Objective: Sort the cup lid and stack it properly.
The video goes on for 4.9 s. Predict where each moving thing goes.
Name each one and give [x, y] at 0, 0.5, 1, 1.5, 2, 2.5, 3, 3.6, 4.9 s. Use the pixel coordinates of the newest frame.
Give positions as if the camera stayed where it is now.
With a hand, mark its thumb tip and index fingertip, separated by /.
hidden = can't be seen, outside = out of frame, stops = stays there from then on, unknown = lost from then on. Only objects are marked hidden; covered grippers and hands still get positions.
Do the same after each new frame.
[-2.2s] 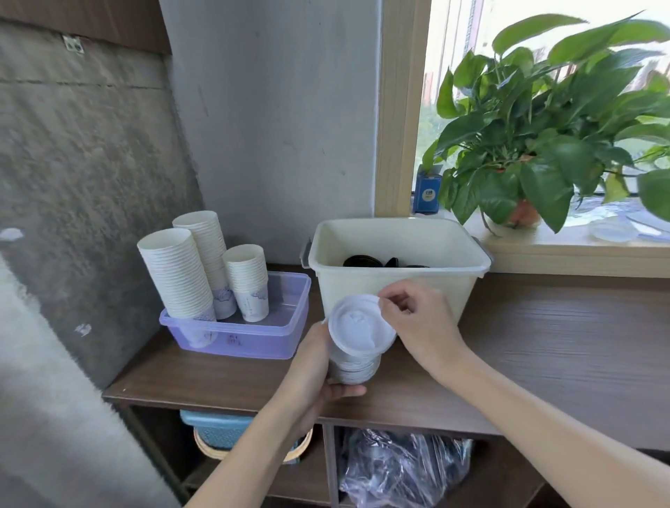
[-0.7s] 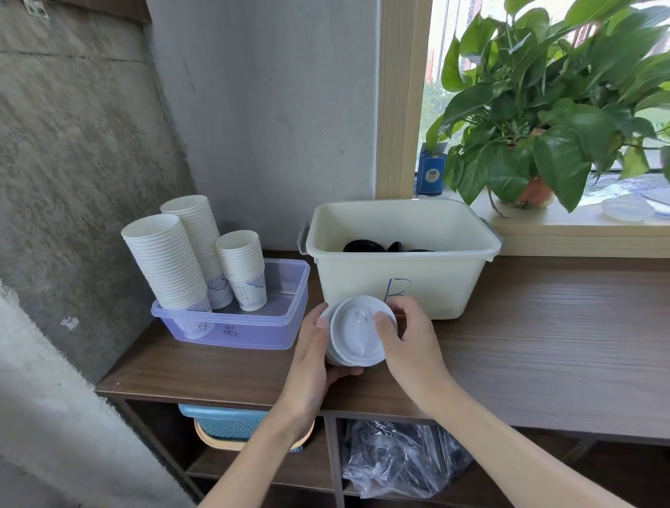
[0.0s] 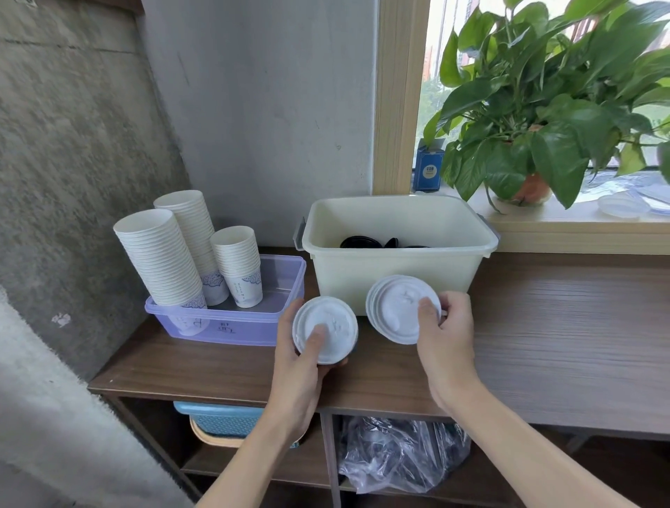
tall stack of white lids: [325, 330] [333, 348] [338, 350] [335, 349] [338, 352] [357, 340] [354, 344] [353, 349] [357, 339]
short stack of white lids: [403, 309] [397, 325] [399, 316] [418, 334] [425, 334] stops
left hand: [328, 322]/[312, 301] [335, 323]/[348, 322] [337, 324]/[351, 318] [338, 325]/[351, 319] [343, 331]/[344, 316] [360, 347]/[344, 309] [346, 331]/[347, 314] [348, 343]/[338, 315] [347, 331]/[346, 312]
right hand: [424, 296]/[427, 298] [417, 310]/[419, 312] [411, 307]/[414, 311] [443, 325]/[445, 332] [345, 352]/[355, 326] [371, 326]/[369, 309] [363, 331]/[367, 308] [355, 344]/[363, 314] [355, 338]/[367, 305]

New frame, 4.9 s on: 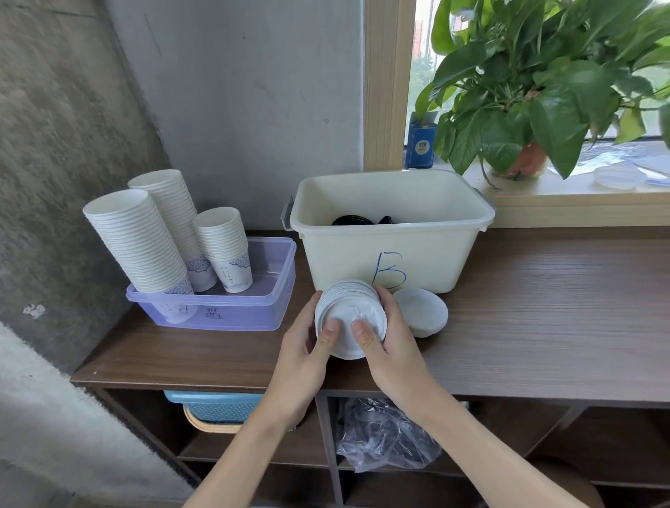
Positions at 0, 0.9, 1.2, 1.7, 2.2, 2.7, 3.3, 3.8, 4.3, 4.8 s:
tall stack of white lids: [351, 319] [355, 320] [353, 327] [348, 330] stops
left hand: [340, 312]/[339, 293] [338, 320]/[330, 295] [343, 313]/[333, 294] [340, 316]/[332, 299] [345, 322]/[342, 296] [345, 330]/[336, 296] [339, 335]/[331, 298] [349, 329]/[336, 291] [335, 327]/[333, 295] [336, 335]/[338, 300]
right hand: [348, 318]/[360, 284] [353, 316]/[370, 281] [349, 323]/[360, 289] [349, 324]/[360, 287] [354, 326]/[358, 297] [342, 330]/[351, 297] [354, 331]/[356, 301] [351, 329]/[354, 301] [345, 323]/[357, 290] [348, 325]/[354, 299]

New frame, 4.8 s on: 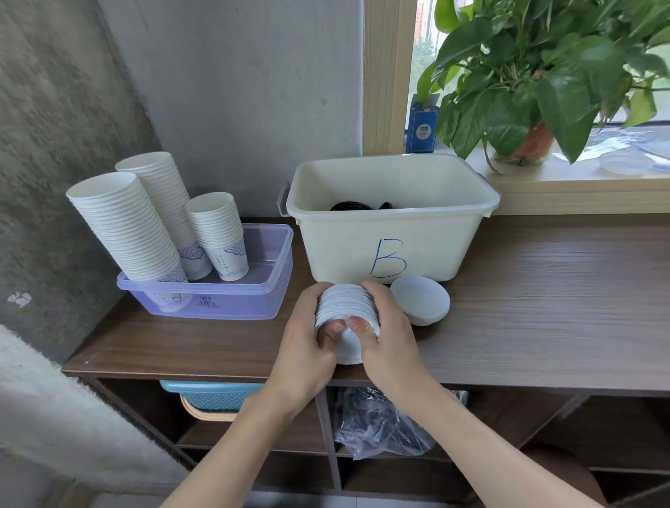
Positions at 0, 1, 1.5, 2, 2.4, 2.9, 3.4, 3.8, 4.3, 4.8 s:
tall stack of white lids: [347, 319] [337, 300] [334, 300] [326, 301] [338, 304] [341, 310] [337, 314] [341, 315] [338, 313] [353, 320]
short stack of white lids: [421, 300] [419, 299] [406, 281] [360, 294] [345, 303] [342, 313] hidden hidden hidden hidden
left hand: [334, 324]/[336, 289] [347, 295]/[327, 269] [344, 295]/[326, 266] [309, 279]/[324, 267] [336, 297]/[326, 271] [324, 301]/[326, 283] [324, 295]/[324, 282] [331, 296]/[332, 282] [323, 291]/[329, 273] [349, 303]/[341, 289]
right hand: [346, 314]/[353, 287] [414, 296]/[434, 275] [414, 274]/[421, 255] [365, 285]/[361, 268] [348, 291]/[351, 268] [345, 299]/[350, 275] [339, 301]/[338, 277] [350, 294]/[346, 280] [348, 279]/[331, 276] [358, 288]/[345, 271]

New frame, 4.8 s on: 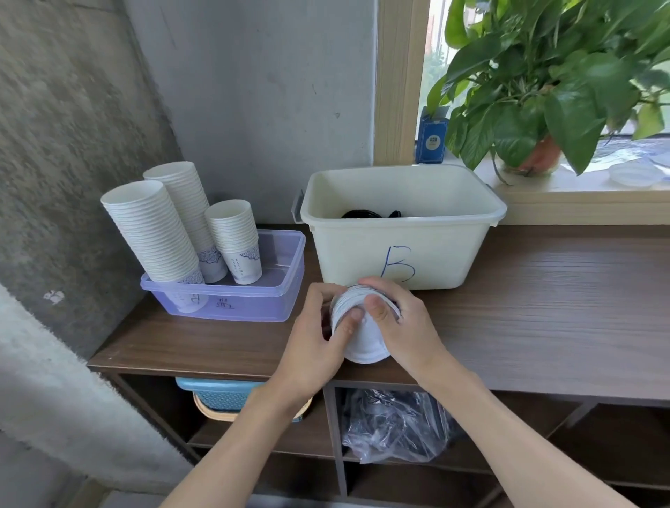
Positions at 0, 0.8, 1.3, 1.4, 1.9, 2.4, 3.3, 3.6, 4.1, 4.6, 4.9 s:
tall stack of white lids: [363, 323] [361, 316] [357, 312] [352, 308] [356, 313] [359, 313] [296, 197] [320, 186] [335, 192] [339, 189] [339, 188]
cream plastic bin marked B: [400, 227] [400, 227] [400, 227] [400, 227] [400, 227] [400, 227] [409, 234] [414, 260] stops
white lid stack with black top: [361, 215] [361, 215] [361, 215] [361, 215] [361, 215] [361, 215] [361, 215] [361, 215] [361, 215] [362, 232] [362, 237]
left hand: [359, 306]/[352, 293] [352, 306]/[346, 282] [346, 295]/[342, 282] [340, 292]/[339, 283] [351, 301]/[344, 284] [364, 304]/[354, 285] [302, 196]/[305, 194] [326, 185]/[307, 158] [339, 199]/[329, 151] stops
right hand: [369, 292]/[356, 276] [362, 298]/[364, 284] [355, 292]/[358, 283] [352, 296]/[354, 279] [357, 306]/[360, 282] [361, 299]/[366, 279] [430, 236]/[422, 247] [440, 269]/[435, 280] [393, 225]/[397, 233] [358, 259]/[349, 224] [358, 268]/[360, 246]

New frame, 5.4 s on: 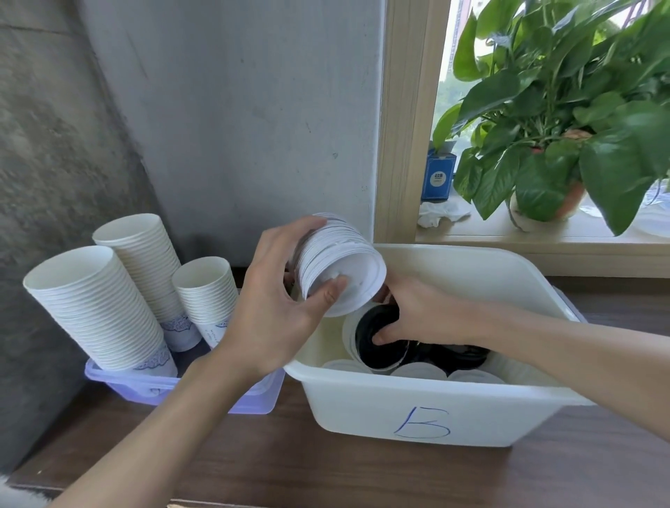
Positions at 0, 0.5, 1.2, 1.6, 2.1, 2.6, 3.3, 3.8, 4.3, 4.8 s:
tall stack of white lids: [339, 266] [338, 267] [351, 285] [349, 282] [317, 254] [328, 256] [335, 259] [355, 283] [357, 284] [348, 283]
white lid stack with black top: [377, 337] [463, 288] [611, 418] [606, 424] stops
translucent white lid: [344, 368] hidden hidden hidden hidden [346, 364] [541, 282] outside [655, 398] [655, 398]
left hand: [343, 279]/[328, 222] [343, 276]/[328, 222] [356, 290]/[347, 237] [355, 289]/[347, 237] [325, 263]/[300, 211] [336, 267]/[309, 215] [345, 269]/[325, 214] [366, 293]/[351, 238] [371, 298]/[345, 235] [349, 292]/[334, 235]
right hand: [370, 340]/[371, 294] [445, 277]/[444, 248] [597, 401]/[607, 381] [619, 347]/[634, 317] [365, 330]/[364, 305] [345, 379]/[328, 338] [489, 247]/[483, 236] [642, 318]/[634, 308] [589, 327]/[594, 306] [435, 318]/[426, 300]

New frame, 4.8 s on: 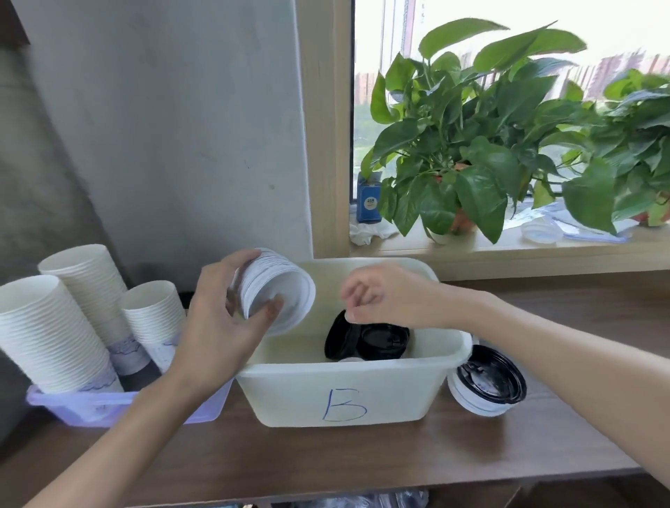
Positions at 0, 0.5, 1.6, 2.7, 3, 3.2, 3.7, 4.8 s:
tall stack of white lids: [274, 291] [274, 288] [275, 291] [287, 288] [288, 288] [289, 290] [300, 250] [291, 285]
translucent white lid: [352, 360] [345, 368] [332, 344] [491, 356] [482, 358] [490, 362] [488, 372] [488, 372]
black lid: [341, 336] [333, 345] [345, 313] [497, 323] [468, 327] [464, 327] hidden hidden
left hand: [276, 299]/[260, 253] [282, 298]/[264, 254] [281, 299]/[263, 255] [293, 294]/[279, 252] [294, 294]/[280, 251] [298, 293]/[280, 253] [308, 249]/[290, 229] [252, 250]/[255, 228]
right hand: [347, 315]/[342, 302] [318, 367]/[323, 353] [331, 320]/[335, 322] [498, 329]/[497, 332] [474, 336]/[468, 334] [473, 322]/[467, 313] [373, 312]/[380, 228] [295, 321]/[289, 267]

